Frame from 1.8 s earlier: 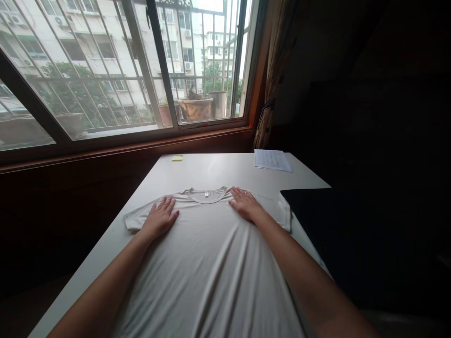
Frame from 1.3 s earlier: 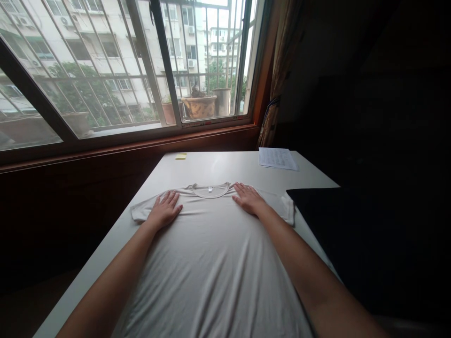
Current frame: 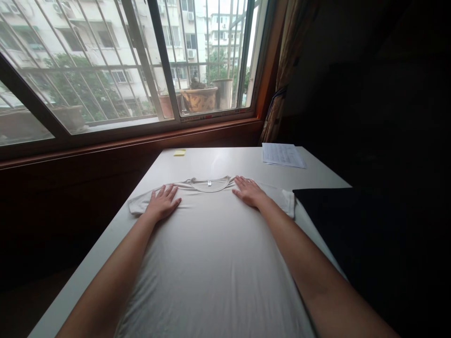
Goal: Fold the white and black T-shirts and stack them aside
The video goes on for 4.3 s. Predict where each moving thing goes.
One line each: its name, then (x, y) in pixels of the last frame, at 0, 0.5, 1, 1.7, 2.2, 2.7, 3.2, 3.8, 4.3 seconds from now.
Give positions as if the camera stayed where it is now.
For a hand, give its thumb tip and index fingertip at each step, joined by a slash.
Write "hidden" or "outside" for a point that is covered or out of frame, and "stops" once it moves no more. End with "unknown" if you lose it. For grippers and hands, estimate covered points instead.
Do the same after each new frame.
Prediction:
white T-shirt: (211, 247) (211, 246) (211, 246) (210, 244) (214, 250) (216, 247) (214, 234) (215, 245) (218, 250)
right hand: (233, 190)/(234, 179) (233, 189)/(233, 178) (233, 188)/(233, 177) (233, 187)/(233, 177) (245, 225)/(246, 207) (245, 220)/(245, 202) (244, 210)/(244, 194) (271, 258)/(268, 232) outside

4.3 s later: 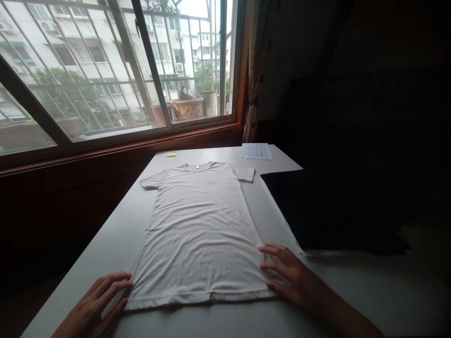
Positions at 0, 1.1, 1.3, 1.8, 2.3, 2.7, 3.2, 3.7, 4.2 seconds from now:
left hand: (124, 301)/(134, 286) (125, 312)/(129, 317) (128, 315)/(132, 313) (188, 308)/(196, 299) (191, 292)/(196, 293) (130, 293)/(142, 281) (106, 309)/(118, 296) (103, 317)/(102, 316) (105, 312)/(104, 321)
right hand: (269, 282)/(261, 270) (284, 299)/(282, 302) (274, 301)/(268, 300) (213, 303)/(219, 304) (215, 296)/(218, 304) (216, 298)/(218, 303) (223, 304)/(224, 299) (255, 293)/(250, 297) (267, 289)/(265, 297)

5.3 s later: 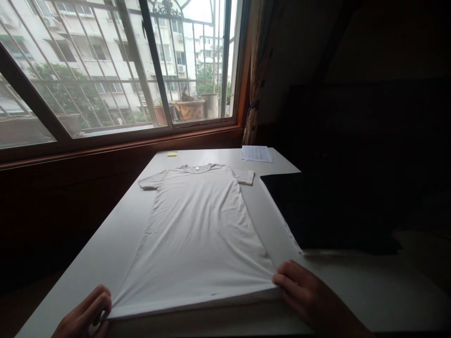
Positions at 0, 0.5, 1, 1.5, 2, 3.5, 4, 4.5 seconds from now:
white T-shirt: (199, 217) (199, 220) (200, 225) (201, 225) (201, 224) hidden (195, 263) (188, 273)
right hand: (284, 285)/(272, 286) (296, 294)/(289, 301) (276, 279)/(264, 274) (245, 266)/(240, 239) (255, 283)/(248, 253) unknown

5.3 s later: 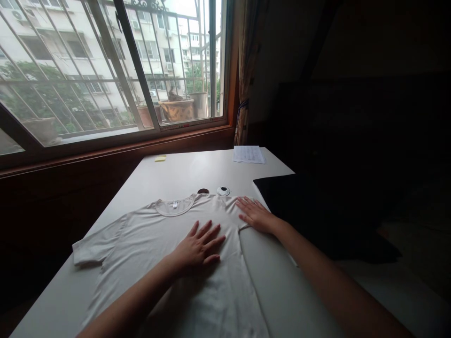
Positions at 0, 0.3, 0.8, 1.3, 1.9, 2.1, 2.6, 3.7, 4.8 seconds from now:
white T-shirt: (176, 299) (175, 297) (175, 294) (175, 292) (175, 288) stops
left hand: (219, 260)/(226, 238) (236, 257)/(241, 234) (237, 265)/(246, 243) (222, 216)/(223, 204) (217, 207)/(221, 197) (216, 206)/(219, 196) (216, 207)/(218, 198) (204, 203)/(209, 193) (198, 207)/(203, 195)
right hand: (240, 215)/(235, 202) (239, 215)/(234, 202) (239, 210)/(234, 200) (247, 205)/(251, 199) (248, 197)/(250, 187) (245, 195)/(247, 185) (221, 205)/(219, 192) (237, 231)/(232, 229) (217, 232)/(215, 234)

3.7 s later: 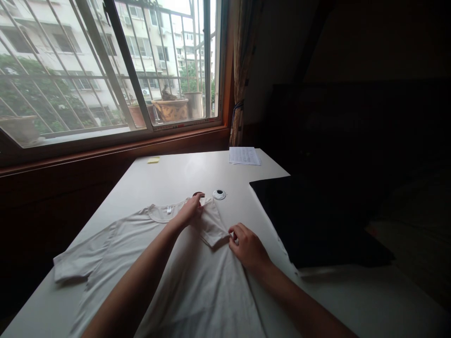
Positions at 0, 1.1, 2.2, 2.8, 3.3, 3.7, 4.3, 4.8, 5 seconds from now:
white T-shirt: (168, 304) (169, 303) (170, 297) (170, 298) (171, 299) (172, 297) (177, 299) (186, 296) (192, 295)
left hand: (200, 208)/(205, 197) (193, 212)/(199, 199) (213, 210)/(219, 199) (211, 243)/(216, 223) (214, 226)/(219, 212) (214, 215)/(216, 202) (188, 209)/(191, 196) unknown
right hand: (234, 238)/(229, 235) (214, 239)/(211, 242) (231, 278)/(218, 258) (239, 267)/(226, 263) (226, 246)/(221, 238) (227, 240)/(226, 244) (218, 260)/(210, 240) (236, 259)/(224, 237) (239, 258)/(227, 238)

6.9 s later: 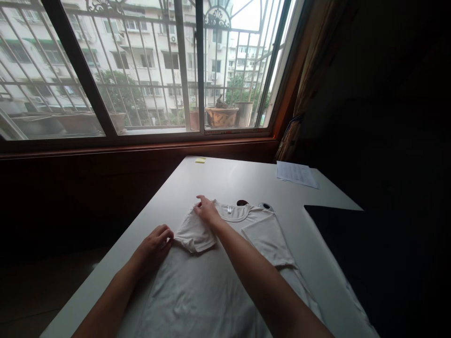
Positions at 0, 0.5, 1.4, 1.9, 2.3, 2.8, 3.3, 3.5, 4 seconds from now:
white T-shirt: (218, 299) (217, 294) (218, 297) (218, 298) (222, 300) (227, 296) (226, 290) stops
left hand: (170, 239)/(173, 242) (169, 239)/(170, 243) (169, 240)/(172, 242) (167, 240)/(169, 241) (185, 234)/(193, 223) (207, 219)/(205, 207) (206, 214)/(202, 202) stops
right hand: (197, 208)/(196, 199) (193, 203)/(195, 193) (186, 253)/(183, 251) (185, 268)/(178, 258) (191, 295)/(182, 273) (252, 231)/(251, 216) (254, 221)/(260, 210) stops

